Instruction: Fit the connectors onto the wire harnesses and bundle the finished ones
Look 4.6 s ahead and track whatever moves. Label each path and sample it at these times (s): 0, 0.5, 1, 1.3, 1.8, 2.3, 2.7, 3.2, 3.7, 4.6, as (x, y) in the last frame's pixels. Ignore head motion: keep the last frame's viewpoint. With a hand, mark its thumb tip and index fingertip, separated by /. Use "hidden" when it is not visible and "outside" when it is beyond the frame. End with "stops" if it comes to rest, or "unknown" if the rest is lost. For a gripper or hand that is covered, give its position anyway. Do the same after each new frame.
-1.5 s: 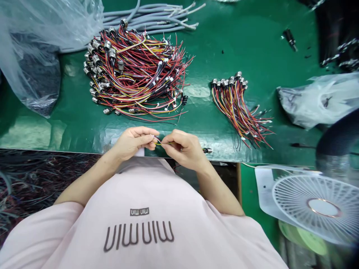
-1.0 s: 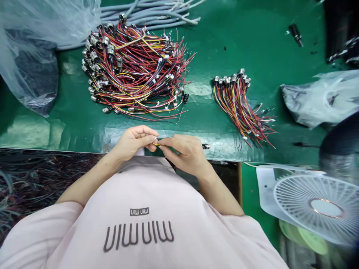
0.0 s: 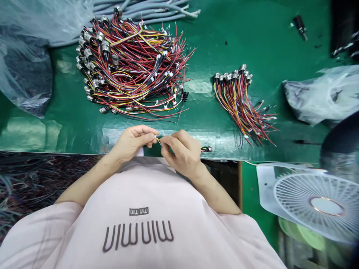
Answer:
multicolored wire harness with metal connector: (182, 148) (182, 147) (181, 147) (181, 147) (182, 148) (176, 146) (170, 142) (163, 151) (169, 142) (212, 106)
left hand: (157, 135)/(157, 134) (158, 135)/(157, 134) (157, 134)/(156, 134) (157, 133)/(155, 133) (157, 133)/(155, 132) (150, 128)/(148, 125) (140, 119)/(138, 115) (129, 118)/(132, 118) (182, 118)/(178, 117) (152, 145)/(156, 133)
right hand: (165, 141)/(160, 144) (165, 140)/(161, 144) (165, 140)/(160, 144) (162, 139)/(158, 143) (159, 137)/(155, 141) (201, 151)/(197, 136) (197, 148)/(192, 146) (190, 143)/(186, 141) (175, 138)/(170, 110) (182, 109)/(189, 102)

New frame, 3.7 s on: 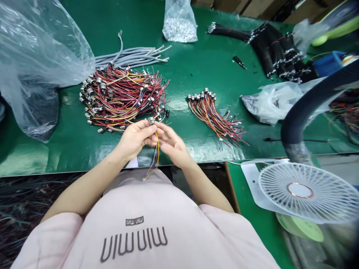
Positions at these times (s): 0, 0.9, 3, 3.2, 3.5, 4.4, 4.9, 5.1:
multicolored wire harness with metal connector: (156, 148) (182, 118) (88, 150) (91, 151) (90, 151) (133, 156) (160, 155) (160, 152)
left hand: (162, 128)/(160, 128) (143, 153)/(146, 144) unknown
right hand: (159, 143)/(155, 125) (163, 123)/(168, 118) (73, 154)/(80, 156) (77, 154)/(81, 156) (76, 154)/(79, 156) (122, 161)/(119, 162) (146, 157)/(142, 158) (147, 154)/(142, 153)

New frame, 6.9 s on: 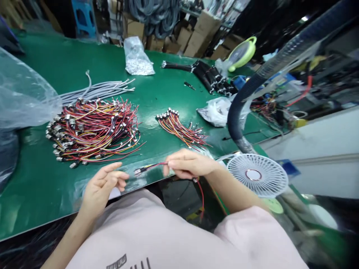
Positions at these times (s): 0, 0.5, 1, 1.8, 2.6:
multicolored wire harness with metal connector: (168, 163) (193, 120) hidden hidden hidden
multicolored wire harness with metal connector: hidden hidden hidden (113, 151) (102, 158)
left hand: (116, 174)/(119, 166) (109, 174)/(112, 169) (112, 174)/(114, 170) (102, 185)/(106, 181) (85, 157)/(83, 152)
right hand: (168, 162)/(165, 174) (185, 121)/(188, 116) unknown

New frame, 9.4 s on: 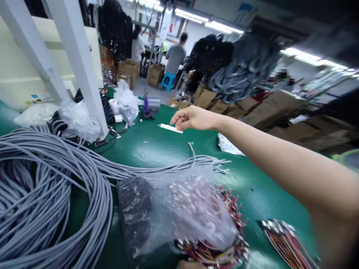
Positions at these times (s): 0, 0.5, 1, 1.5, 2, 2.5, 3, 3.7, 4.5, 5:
small white utility knife: (171, 128) outside outside stops
right hand: (177, 130)/(171, 126) outside outside outside outside outside outside outside outside outside

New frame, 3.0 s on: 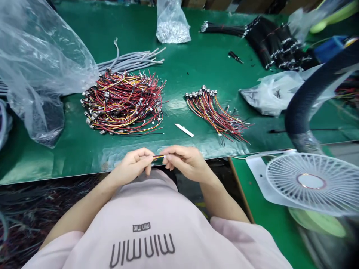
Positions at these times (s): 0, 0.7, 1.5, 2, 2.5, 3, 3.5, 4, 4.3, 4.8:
multicolored wire harness with metal connector: (159, 157) (163, 158) (180, 144) (165, 164) (166, 168) (163, 165) (166, 165) (167, 164) (165, 166) (162, 164)
left hand: (155, 156)/(155, 162) (154, 164)/(154, 168) (153, 162)/(154, 168) (161, 170)/(168, 169) (153, 165)/(158, 157) (155, 165)/(159, 155) (155, 164)/(156, 159) stops
right hand: (167, 156)/(160, 156) (170, 157)/(169, 157) (214, 139)/(215, 137) (168, 167)/(161, 165) (172, 168)/(169, 171) (164, 166)/(160, 166) (191, 134)/(190, 133) (191, 135)/(190, 134) (173, 156)/(170, 154) (164, 162)/(164, 165)

